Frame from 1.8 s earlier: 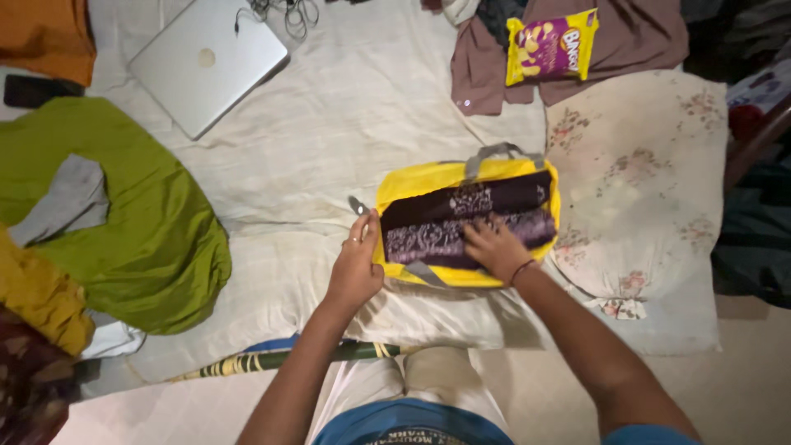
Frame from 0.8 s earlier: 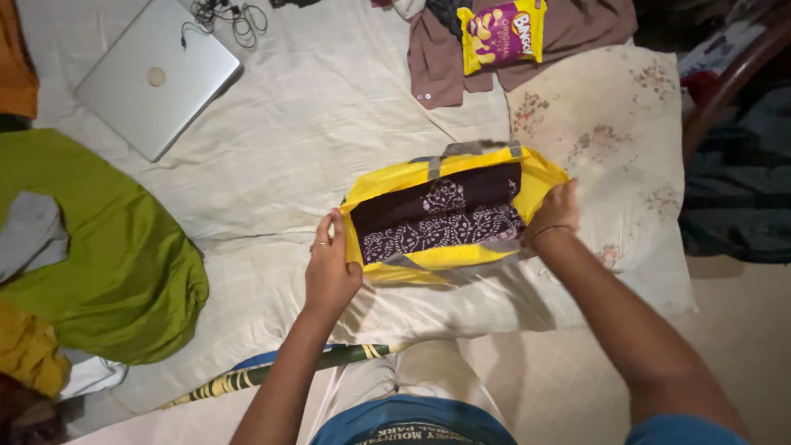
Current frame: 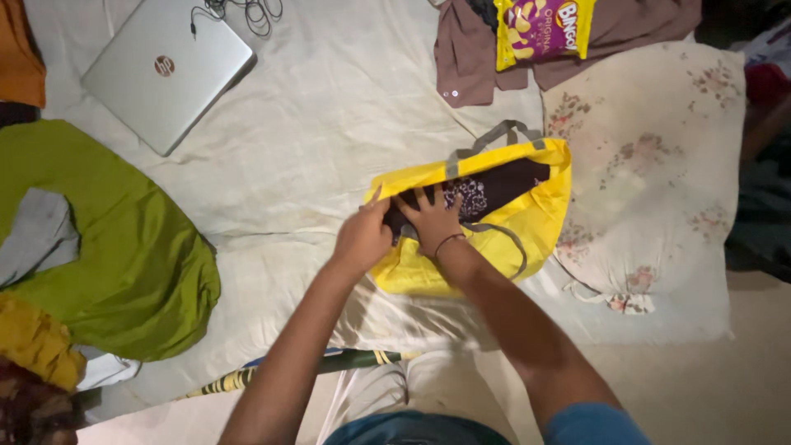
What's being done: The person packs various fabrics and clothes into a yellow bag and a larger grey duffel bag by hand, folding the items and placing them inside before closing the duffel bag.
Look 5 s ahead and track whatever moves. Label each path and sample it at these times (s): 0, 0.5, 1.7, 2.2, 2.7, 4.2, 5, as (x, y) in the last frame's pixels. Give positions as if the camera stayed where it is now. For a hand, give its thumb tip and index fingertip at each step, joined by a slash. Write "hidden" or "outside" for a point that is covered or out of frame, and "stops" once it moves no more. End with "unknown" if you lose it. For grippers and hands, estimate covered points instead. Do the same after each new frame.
yellow bag with grey handles: (472, 216) (468, 214) (454, 244) (459, 245) (455, 239) (455, 224) (457, 235)
dark purple cloth with white print: (470, 195) (471, 191) (458, 233) (459, 251) (452, 251) (462, 226) (472, 235)
left hand: (384, 226)/(389, 198) (374, 227)/(373, 200) (453, 339)/(434, 318) (443, 333)/(435, 321) (415, 234)/(415, 227) (419, 278)/(419, 275) (433, 275)/(434, 258)
right hand: (417, 254)/(397, 199) (417, 235)/(418, 198) (446, 292)/(421, 253) (464, 322)/(428, 272) (448, 239)/(446, 225) (475, 290)/(472, 271) (476, 298)/(479, 291)

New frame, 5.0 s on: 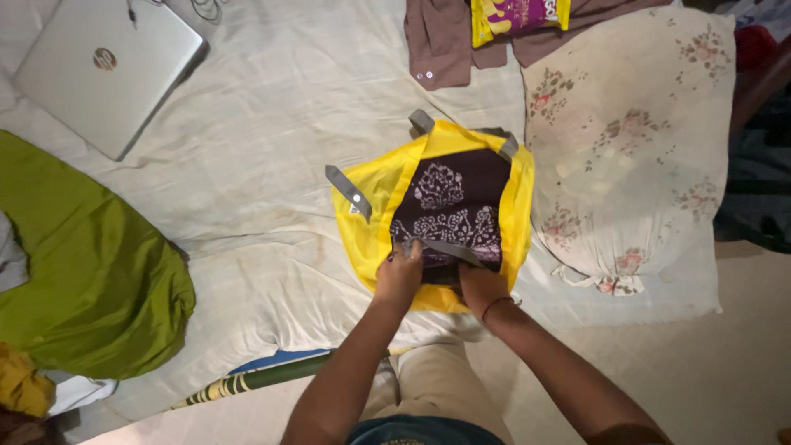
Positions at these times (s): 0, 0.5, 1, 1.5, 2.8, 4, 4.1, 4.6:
yellow bag with grey handles: (435, 216) (435, 206) (437, 205) (440, 209) (432, 245) (430, 214) (430, 219) (444, 258)
dark purple cloth with white print: (450, 216) (447, 196) (448, 198) (448, 200) (445, 242) (447, 207) (442, 214) (440, 238)
left hand: (412, 260)/(413, 242) (406, 251)/(407, 245) (400, 276)/(407, 263) (399, 274)/(405, 263) (372, 262)/(361, 250) (353, 270)/(356, 247) (351, 269)/(351, 244) (366, 292)/(346, 254)
right hand: (458, 281)/(462, 273) (452, 270)/(448, 262) (444, 265)/(445, 265) (432, 275)/(431, 270) (473, 319)/(486, 306) (358, 260)/(373, 205) (376, 249)/(377, 198) (570, 238)/(579, 216)

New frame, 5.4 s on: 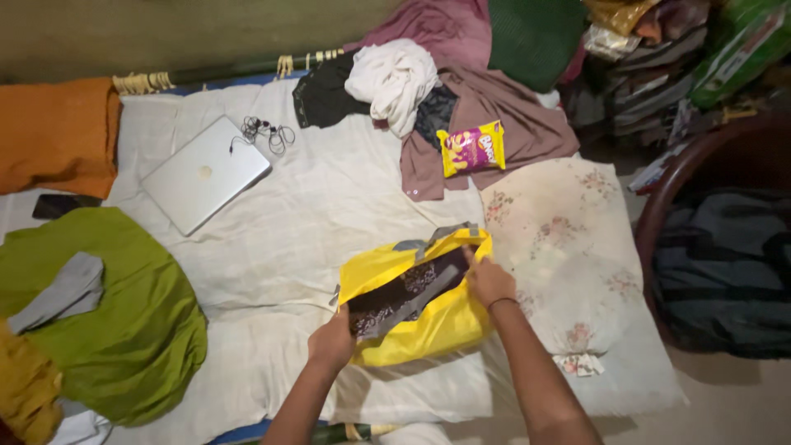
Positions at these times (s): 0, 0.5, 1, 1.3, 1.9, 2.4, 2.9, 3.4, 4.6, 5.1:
yellow bag with grey handles: (415, 297) (418, 293) (445, 284) (430, 285) (419, 273) (418, 268) (421, 254) stops
dark purple cloth with white print: (408, 294) (415, 287) (438, 297) (430, 294) (417, 278) (420, 257) stops
left hand: (349, 329)/(343, 299) (340, 331)/(335, 300) (359, 319)/(347, 279) (358, 332)/(341, 284) (335, 342)/(319, 291) (300, 363)/(279, 321) outside outside outside outside
right hand: (470, 275)/(468, 251) (516, 269)/(515, 264) (575, 278)/(567, 275) (527, 276)/(530, 274) (422, 326)/(429, 287) outside/(394, 444) outside outside (27, 435)/(49, 405) outside

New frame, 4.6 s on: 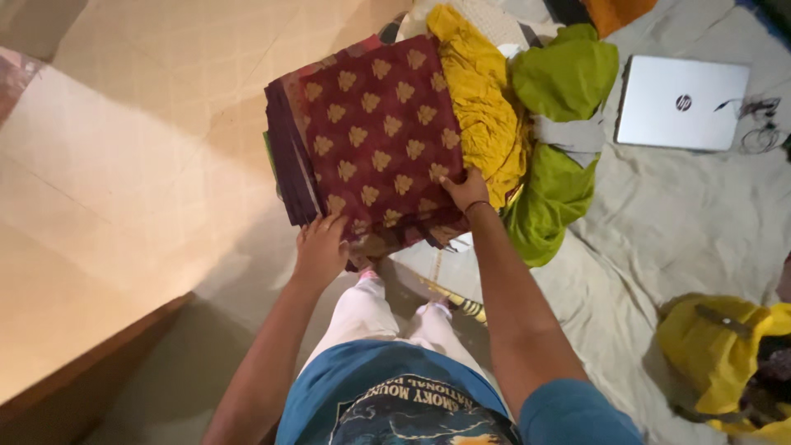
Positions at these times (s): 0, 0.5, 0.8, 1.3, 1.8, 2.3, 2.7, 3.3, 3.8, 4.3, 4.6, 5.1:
maroon saree with gold leaf motifs: (381, 133) (476, 133) (519, 177) (570, 176) (574, 209) (560, 238) (628, 371) outside outside outside outside outside
left hand: (343, 246)/(343, 218) (363, 214)/(365, 192) (419, 208)/(418, 195) (479, 182)/(487, 187) (548, 183)/(574, 198) (584, 205)/(596, 238) (650, 337)/(647, 369) (715, 422)/(697, 436) outside (776, 420)/outside outside outside
right hand: (442, 179)/(462, 172) (537, 173)/(544, 164) (559, 241)/(561, 231) (627, 254)/(614, 215) (600, 288)/(650, 260) (634, 323)/(648, 289) outside/(714, 433) outside outside outside outside outside

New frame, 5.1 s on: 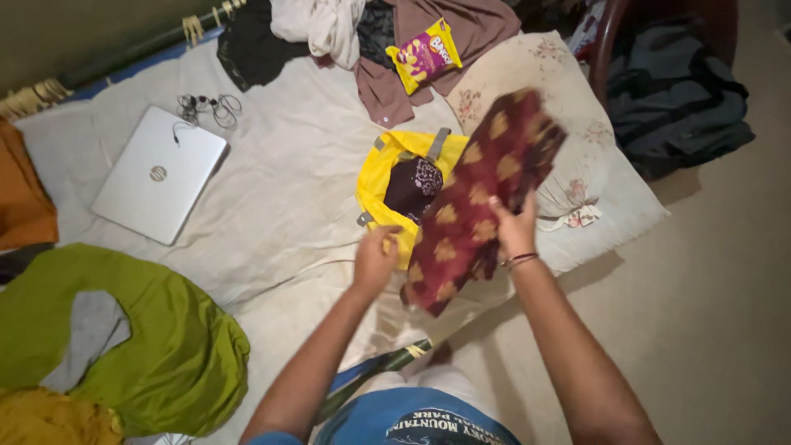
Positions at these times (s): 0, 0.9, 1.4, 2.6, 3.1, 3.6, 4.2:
yellow bag with grey handles: (408, 192) (428, 197) (451, 183) (439, 190) (440, 190) (447, 184) (445, 180)
maroon saree with gold leaf motifs: (482, 204) (451, 81) (364, 156) (457, 169) (451, 168) (453, 193) (450, 188)
left hand: (396, 241)/(399, 229) (395, 218)/(379, 218) (374, 192)/(368, 182) (365, 231)/(352, 200) (366, 227)/(345, 204) (385, 240)/(349, 201) (392, 225)/(352, 195)
right hand: (491, 199)/(522, 178) (462, 101)/(480, 67) (414, 182)/(384, 155) (464, 176)/(437, 169) (446, 177)/(425, 171) (451, 212)/(431, 213) (452, 228)/(436, 219)

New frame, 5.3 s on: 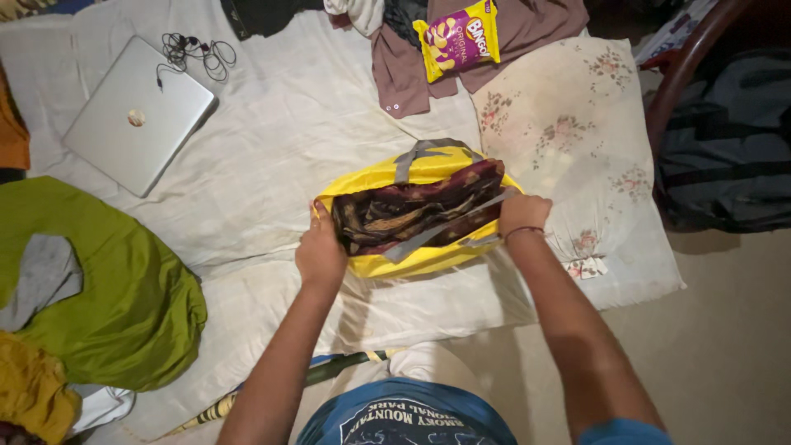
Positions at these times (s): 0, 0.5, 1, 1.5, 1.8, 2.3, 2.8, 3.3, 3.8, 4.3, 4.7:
yellow bag with grey handles: (418, 213) (416, 223) (413, 219) (417, 209) (416, 218) (422, 192) (407, 205) (406, 218) (406, 210) (418, 192) (414, 203)
maroon saree with gold leaf motifs: (418, 213) (415, 217) (415, 213) (417, 208) (415, 212) (436, 210) (412, 218) (418, 211) (420, 211) (412, 226) (413, 197)
left hand: (332, 241)/(316, 199) (330, 238)/(323, 206) (333, 235)/(316, 202) (337, 244)/(321, 197) (330, 226)/(322, 195) (338, 235)/(342, 201) (345, 216)/(344, 189) (424, 167)/(438, 146) (446, 147)/(446, 130) (438, 151)/(441, 140) (431, 240)/(409, 215)
right hand: (508, 204)/(513, 198) (512, 318)/(495, 307) (456, 258)/(460, 243) (459, 295)/(456, 289) (397, 248)/(386, 226) (376, 175)/(379, 158) (434, 196)/(434, 180) (440, 208)/(444, 172) (432, 214)/(432, 186) (435, 169)/(434, 166) (444, 230)/(450, 212)

